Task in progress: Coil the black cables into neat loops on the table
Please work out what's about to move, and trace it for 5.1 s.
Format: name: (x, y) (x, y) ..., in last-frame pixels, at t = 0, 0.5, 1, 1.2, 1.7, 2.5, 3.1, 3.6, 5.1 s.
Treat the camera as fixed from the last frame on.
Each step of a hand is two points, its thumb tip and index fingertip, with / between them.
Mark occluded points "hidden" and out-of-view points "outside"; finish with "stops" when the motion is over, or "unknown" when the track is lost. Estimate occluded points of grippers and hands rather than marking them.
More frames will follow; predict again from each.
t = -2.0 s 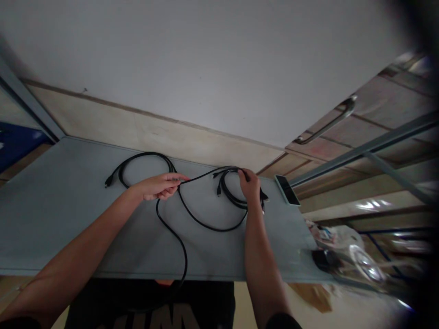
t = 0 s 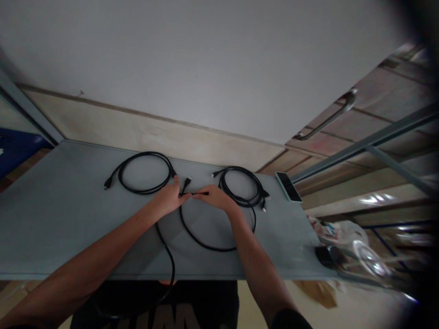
black cable: (189, 231) (190, 229) (198, 217) (198, 215) (200, 222) (212, 216) (210, 214) (217, 225) (230, 213)
left hand: (190, 194)/(179, 177) (187, 181)/(187, 186) (185, 181)/(183, 189) (180, 179)/(178, 186) (187, 186)/(186, 192) (174, 170)/(177, 174) (176, 168)/(179, 171) (190, 190)/(188, 196) (167, 160)/(159, 168)
right hand: (194, 196)/(194, 200) (221, 172)/(219, 173) (249, 165)/(245, 170) (239, 166)/(237, 168) (197, 184)/(194, 185) (243, 166)/(241, 169) (217, 174)/(213, 166) (198, 189)/(195, 179) (242, 167)/(242, 169)

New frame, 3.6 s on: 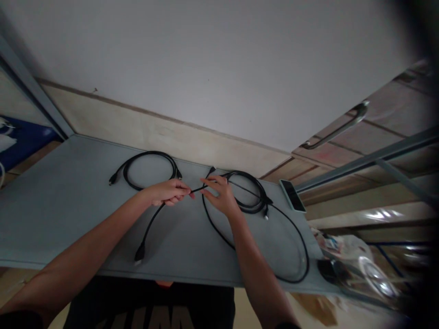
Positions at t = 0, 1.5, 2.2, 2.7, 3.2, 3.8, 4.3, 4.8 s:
black cable: (219, 228) (233, 218) (197, 166) (188, 174) (184, 202) (192, 203) (189, 222) (196, 228)
left hand: (194, 192)/(192, 197) (174, 160)/(165, 167) (136, 138)/(134, 155) (182, 168)/(184, 185) (201, 202)/(210, 201) (192, 191)/(197, 193) (192, 180)/(199, 177) (191, 177)/(197, 188)
right hand: (202, 191)/(199, 181) (247, 172)/(246, 174) (251, 171)/(246, 179) (214, 183)/(203, 199) (207, 192)/(205, 193) (223, 175)/(216, 172) (214, 194)/(204, 188) (206, 195)/(203, 203)

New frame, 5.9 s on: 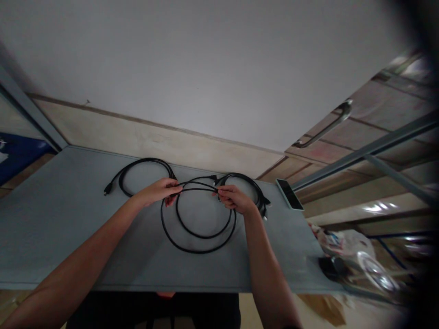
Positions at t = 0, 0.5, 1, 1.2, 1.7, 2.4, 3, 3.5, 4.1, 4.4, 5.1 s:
black cable: (199, 215) (196, 234) (193, 197) (192, 197) (188, 226) (188, 199) (193, 207) (191, 221) (187, 199) (188, 202) (184, 217)
left hand: (185, 187)/(179, 194) (197, 197)/(194, 211) (172, 167)/(167, 177) (174, 169)/(170, 180) (189, 188)/(187, 195) (171, 165)/(171, 172) (177, 171)/(180, 179) (182, 181)/(186, 189) (167, 165)/(170, 164) (172, 173)/(169, 174) (178, 179)/(178, 184)
right hand: (218, 192)/(214, 195) (204, 205)/(203, 210) (226, 184)/(222, 184) (225, 182)/(221, 177) (209, 195)/(203, 193) (218, 187)/(213, 182) (217, 188)/(212, 181) (213, 195)/(207, 190) (214, 190)/(209, 180) (214, 184)/(210, 177) (215, 200)/(226, 210)

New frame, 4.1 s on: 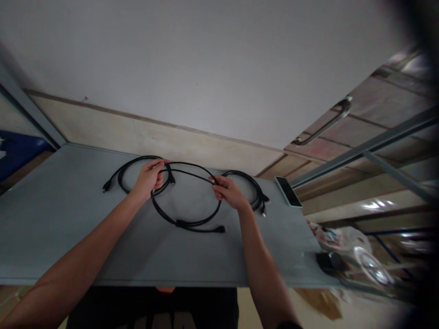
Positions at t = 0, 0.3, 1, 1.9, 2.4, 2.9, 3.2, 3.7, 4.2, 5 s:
black cable: (187, 196) (187, 199) (183, 214) (190, 221) (183, 230) (183, 204) (188, 198) (189, 205) (170, 194) (145, 175)
left hand: (166, 163)/(169, 162) (171, 170)/(169, 172) (177, 176)/(177, 181) (184, 189)/(181, 194) (190, 190)/(188, 196) (176, 171)/(175, 174) (173, 172)/(171, 174) (180, 177)/(176, 186) (158, 172)/(161, 168) (133, 158)/(134, 161)
right hand: (213, 187)/(209, 177) (214, 181)/(210, 175) (214, 198)/(225, 207) (201, 193)/(197, 189) (195, 192)/(192, 200) (209, 189)/(209, 189) (213, 180)/(211, 178) (210, 183)/(206, 177) (197, 181)/(194, 174) (177, 170)/(170, 166)

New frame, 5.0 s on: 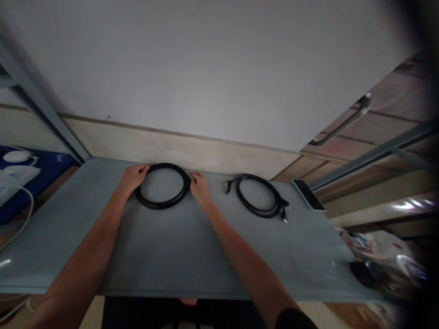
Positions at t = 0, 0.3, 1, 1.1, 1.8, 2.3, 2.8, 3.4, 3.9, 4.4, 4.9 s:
black cable: (259, 195) (259, 195) (258, 195) (257, 195) (243, 199) (231, 202) (230, 206) (240, 227) (239, 229) (237, 224) (238, 228)
left hand: (149, 168)/(150, 171) (141, 169)/(142, 171) (221, 211)/(225, 210) (220, 210)/(224, 210) (221, 210)/(225, 210) (210, 194)/(208, 192) (203, 194)/(209, 187) (209, 231)/(211, 229) unknown
right hand: (192, 178)/(185, 174) (214, 185)/(207, 181) (262, 184)/(260, 177) (265, 184)/(262, 179) unknown

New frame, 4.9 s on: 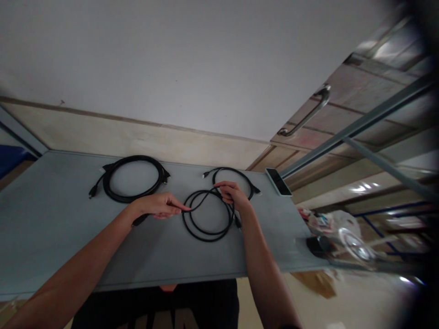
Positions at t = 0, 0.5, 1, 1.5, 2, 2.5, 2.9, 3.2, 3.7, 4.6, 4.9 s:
black cable: (206, 214) (207, 210) (210, 210) (207, 212) (193, 226) (191, 212) (193, 209) (187, 206) (187, 224) (185, 219) (186, 219)
left hand: (181, 213)/(190, 210) (153, 189)/(163, 189) (159, 183)/(168, 178) (164, 173)/(172, 166) (181, 187)/(186, 187) (159, 170)/(164, 170) (160, 171)/(165, 168) (165, 173)/(172, 172) (176, 179)/(180, 176) (166, 184)/(172, 186) (171, 180)/(174, 175)
right hand: (220, 188)/(215, 185) (231, 185)/(228, 184) (234, 185)/(231, 183) (219, 192)/(214, 190) (203, 190)/(197, 186) (229, 181)/(224, 177) (224, 180)/(220, 175) (216, 182)/(213, 173) (203, 189)/(198, 179) (230, 180)/(227, 173) (214, 183)/(210, 176)

